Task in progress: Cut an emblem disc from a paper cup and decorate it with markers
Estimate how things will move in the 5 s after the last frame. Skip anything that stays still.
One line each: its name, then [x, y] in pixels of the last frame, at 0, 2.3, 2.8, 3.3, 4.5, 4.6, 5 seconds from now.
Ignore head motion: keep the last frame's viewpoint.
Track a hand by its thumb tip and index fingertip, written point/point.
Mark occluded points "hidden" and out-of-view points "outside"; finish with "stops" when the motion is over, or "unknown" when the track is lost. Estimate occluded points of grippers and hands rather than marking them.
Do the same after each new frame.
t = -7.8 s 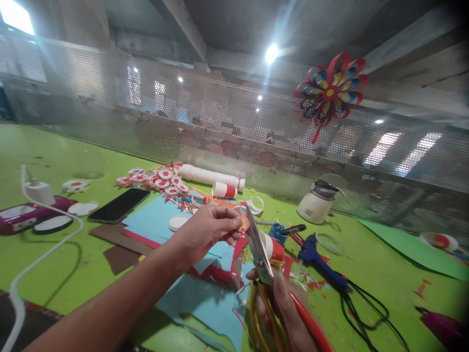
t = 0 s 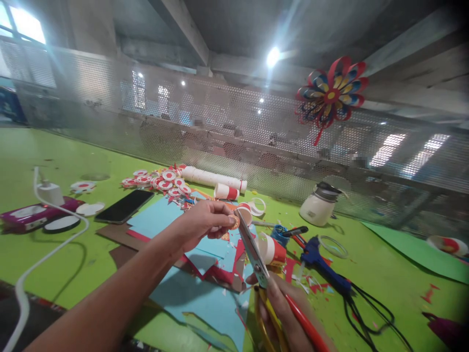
scissors with red and yellow handles: [264, 278] hidden [266, 273] [265, 272] [268, 275] [265, 272] [252, 285]
small orange emblem disc: [234, 222] [233, 221] [237, 220] [239, 221] [227, 214] [226, 214] hidden
left hand: [238, 222]/[232, 224] [238, 223]/[231, 223] [239, 224]/[232, 225] [240, 223]/[235, 228] [228, 210]/[225, 212] [225, 209]/[225, 211] [218, 199]/[220, 201]

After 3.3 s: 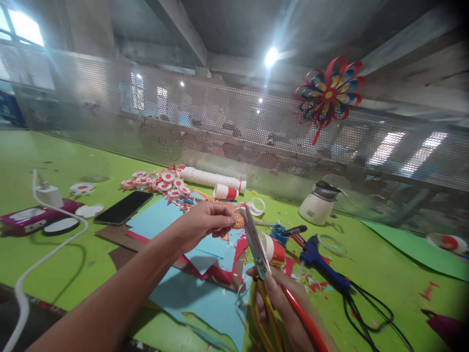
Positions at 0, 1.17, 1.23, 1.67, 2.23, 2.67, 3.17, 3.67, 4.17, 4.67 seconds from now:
scissors with red and yellow handles: [264, 272] [267, 275] [264, 271] [252, 285] [252, 285] [260, 313] stops
small orange emblem disc: [237, 221] [226, 214] [225, 214] hidden hidden hidden hidden hidden hidden hidden
white round paper cup base: hidden hidden hidden hidden [179, 227] [179, 227] [180, 222] [252, 277] [263, 290] [262, 289]
left hand: [239, 223]/[233, 228] [226, 211]/[224, 212] [224, 210]/[224, 211] [217, 200]/[220, 202] [179, 197]/[180, 197] unknown
right hand: [265, 270]/[247, 276] [251, 253]/[257, 281] [246, 259]/[255, 281] [250, 284]/[256, 276] [252, 289]/[260, 279] [230, 266]/[233, 252] [175, 224]/[179, 213] [246, 285]/[248, 256] [255, 300]/[257, 269] [264, 310]/[256, 277]

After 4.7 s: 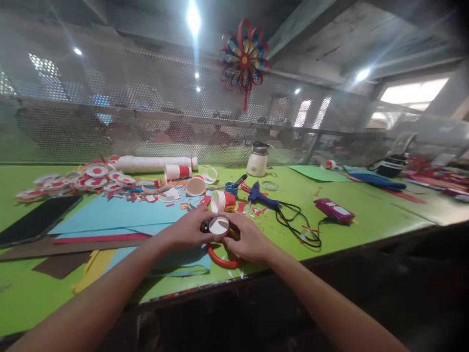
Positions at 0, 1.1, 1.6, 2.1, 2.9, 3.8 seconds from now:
white round paper cup base: [219, 226] [217, 226] [217, 226] [216, 223] [215, 225] [209, 225]
blue hot glue gun: [262, 198] [262, 198] [262, 198] [262, 198] [270, 183] [231, 216]
left hand: [221, 237]/[222, 222] [222, 237]/[217, 224] [221, 237]/[219, 224] [219, 233]/[216, 220] [220, 234]/[213, 222] [217, 237]/[209, 229]
right hand: [224, 239]/[213, 220] [234, 177]/[235, 177] [233, 181]/[234, 180] [258, 180]/[259, 177] [266, 178]/[266, 181] [244, 219]/[251, 231]

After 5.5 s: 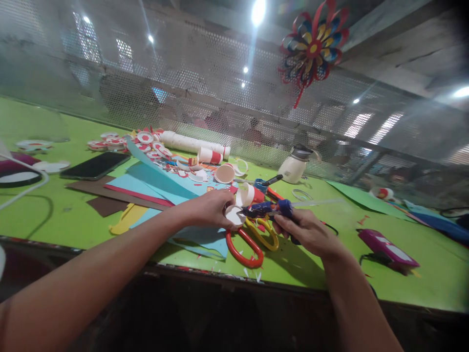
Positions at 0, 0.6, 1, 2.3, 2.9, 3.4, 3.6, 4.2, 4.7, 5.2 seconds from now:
blue hot glue gun: [273, 210] [274, 211] [273, 211] [272, 211] [276, 212] [290, 174] [281, 176] [292, 171] [294, 191] [302, 199]
left hand: [240, 230]/[231, 218] [238, 230]/[231, 216] [238, 230]/[232, 215] [237, 229]/[232, 215] [238, 229]/[231, 214] [240, 221]/[230, 207] stops
right hand: [274, 217]/[280, 234] [275, 218]/[282, 234] [273, 219]/[281, 235] [273, 219]/[281, 236] [276, 220]/[285, 238] [286, 176]/[284, 192] [277, 179]/[276, 183] [283, 176]/[282, 177] [292, 190]/[294, 187] [300, 192]/[303, 188]

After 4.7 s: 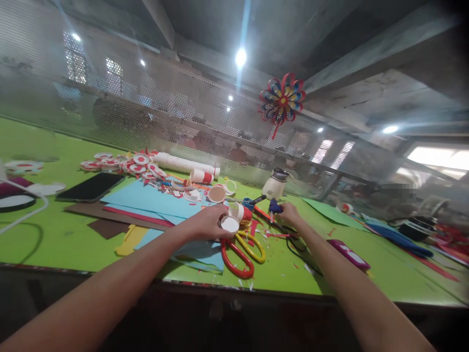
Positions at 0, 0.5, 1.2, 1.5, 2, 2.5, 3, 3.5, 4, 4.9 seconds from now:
small orange emblem disc: hidden hidden hidden hidden hidden [251, 200] [231, 216] stops
white round paper cup base: [229, 225] [229, 226] [235, 218] [229, 192] [238, 201] [227, 210] [228, 217] stops
blue hot glue gun: [276, 208] [283, 215] [290, 218] stops
left hand: [232, 236]/[225, 224] [232, 236]/[225, 225] [235, 229]/[237, 211] [228, 190]/[230, 194] [238, 202]/[242, 200] [228, 220]/[226, 203] [230, 228]/[230, 211] stops
right hand: [274, 208]/[276, 205] [281, 209]/[283, 206] [236, 200]/[233, 208] [229, 207]/[229, 207] [225, 210]/[225, 207] [254, 198]/[253, 201] [234, 213]/[235, 217] stops

